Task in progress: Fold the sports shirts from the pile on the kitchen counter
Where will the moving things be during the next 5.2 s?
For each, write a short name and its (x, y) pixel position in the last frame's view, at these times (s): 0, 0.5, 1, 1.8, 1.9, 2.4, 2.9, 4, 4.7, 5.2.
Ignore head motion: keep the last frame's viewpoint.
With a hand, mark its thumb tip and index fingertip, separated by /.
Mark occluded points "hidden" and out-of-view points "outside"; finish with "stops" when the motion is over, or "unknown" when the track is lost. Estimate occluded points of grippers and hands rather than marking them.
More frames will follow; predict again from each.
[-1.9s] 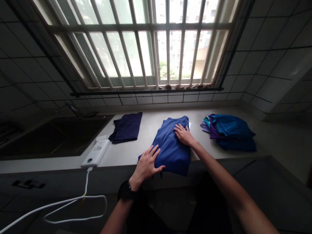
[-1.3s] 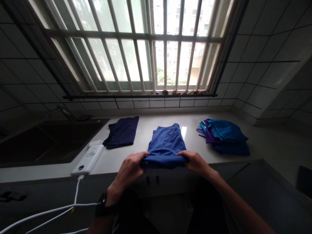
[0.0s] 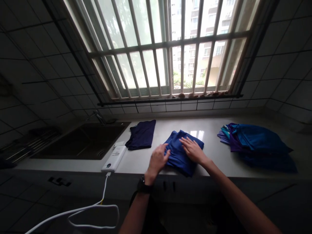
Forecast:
royal blue sports shirt: (180, 153) (180, 150) (180, 150) (180, 150) (180, 150) (180, 150) (180, 150) (162, 144) (139, 137) (135, 139)
dark navy sports shirt: (142, 135) (143, 132) (145, 126) (145, 132) (145, 132) (150, 126) (179, 142) (176, 140) (149, 130) (147, 131)
left hand: (168, 151)/(168, 144) (141, 144)/(146, 141) (143, 120)/(149, 116) (158, 133)/(157, 131) (158, 135)/(156, 131) (150, 126)/(151, 122) (181, 156)/(182, 142) (182, 160)/(178, 145) (159, 138)/(153, 133) (157, 138)/(151, 131)
right hand: (185, 145)/(179, 140) (181, 152)/(178, 145) (181, 152)/(178, 145) (181, 152)/(178, 145) (181, 152)/(178, 145) (179, 151)/(176, 144) (192, 139)/(186, 138) unknown

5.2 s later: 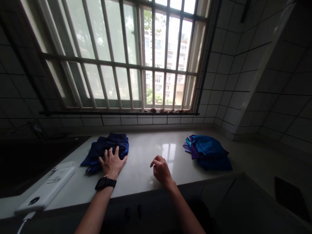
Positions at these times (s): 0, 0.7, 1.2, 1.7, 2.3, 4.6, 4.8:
turquoise marathon shirt with white print: (209, 146) (209, 146) (209, 146) (209, 146) (209, 146) (154, 155) (157, 152)
left hand: (123, 154)/(117, 147) (120, 156)/(117, 149) (120, 157)/(117, 149) (121, 157)/(117, 149) (122, 156)/(117, 149) (131, 154)/(129, 145) (135, 161)/(136, 156)
right hand: (157, 165)/(150, 168) (155, 167)/(150, 170) (155, 167)/(150, 171) (155, 167)/(150, 171) (186, 150)/(186, 142) (176, 139)/(175, 144) (175, 140)/(174, 143)

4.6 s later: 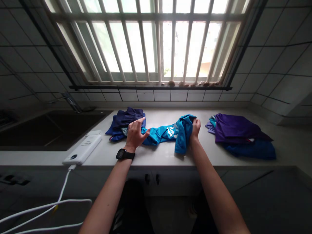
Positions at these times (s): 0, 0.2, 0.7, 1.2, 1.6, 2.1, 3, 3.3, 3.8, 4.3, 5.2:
turquoise marathon shirt with white print: (172, 133) (175, 130) (174, 127) (169, 134) (170, 130) (172, 133) (172, 130) (171, 134) (172, 124) (179, 139) (183, 141)
left hand: (148, 129)/(146, 120) (152, 136)/(152, 131) (141, 124)/(142, 121) (149, 127)/(151, 120) (156, 135)/(152, 119) (150, 132)/(150, 131) (150, 133)/(150, 132) (153, 136)/(151, 137) (111, 83)/(101, 100) (157, 111)/(150, 116) (167, 116)/(159, 116)
right hand: (198, 116)/(196, 122) (198, 118)/(196, 122) (205, 120)/(204, 123) (169, 131)/(172, 122) (178, 126)/(178, 128) (186, 123)/(182, 123) (191, 114)/(185, 118) (182, 118)/(183, 122) (211, 79)/(215, 96) (189, 81)/(195, 101) (180, 94)/(180, 102)

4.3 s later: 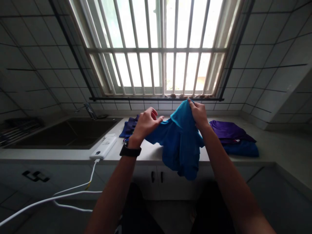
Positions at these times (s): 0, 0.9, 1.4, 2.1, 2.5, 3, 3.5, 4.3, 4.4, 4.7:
turquoise marathon shirt with white print: (179, 138) (182, 139) (185, 124) (177, 146) (178, 152) (172, 159) (170, 162) (176, 164) (176, 161) (170, 161)
left hand: (164, 117)/(159, 120) (172, 119)/(166, 120) (161, 117)/(157, 121) (152, 111)/(151, 111) (162, 143)/(158, 141) (154, 135)/(156, 129) (150, 136)/(152, 131) (172, 149)/(174, 137) (174, 143)/(173, 139) (162, 116)/(160, 119)
right hand: (185, 97)/(190, 110) (180, 106)/(179, 111) (214, 78)/(207, 80) (202, 108)/(199, 112) (188, 130)/(190, 123) (177, 136)/(177, 136) (177, 142)/(176, 142) (174, 136)/(176, 135) (172, 130)/(173, 129) (175, 125)/(169, 128)

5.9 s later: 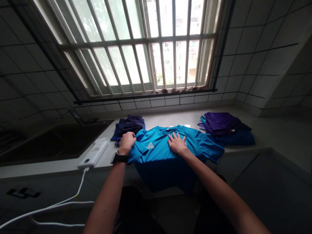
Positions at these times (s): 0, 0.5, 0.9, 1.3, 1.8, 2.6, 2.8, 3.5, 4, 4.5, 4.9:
left hand: (135, 139)/(134, 139) (160, 137)/(161, 135) stops
right hand: (168, 140)/(168, 135) (168, 139)/(168, 134) (179, 133)/(180, 130) (178, 131)/(179, 127) (178, 131)/(179, 128) (210, 143)/(213, 144) (208, 141)/(212, 140) (206, 140)/(206, 140) (200, 126)/(197, 128) (197, 149)/(199, 147) (193, 156)/(195, 152)

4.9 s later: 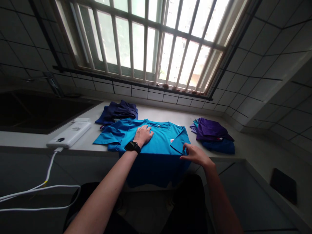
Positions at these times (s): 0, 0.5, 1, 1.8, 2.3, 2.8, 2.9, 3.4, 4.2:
left hand: (151, 131)/(151, 128) (152, 131)/(151, 129) (152, 131)/(151, 129) (151, 131)/(151, 129) (152, 132)/(151, 129) (152, 132)/(152, 127) (152, 132)/(151, 128) (108, 136)/(105, 138) (95, 137)/(91, 140)
right hand: (181, 156)/(183, 153) (179, 138)/(178, 144) (177, 143)/(171, 142) (176, 130)/(172, 129) (172, 134)/(175, 130) (169, 131)/(168, 127) unknown

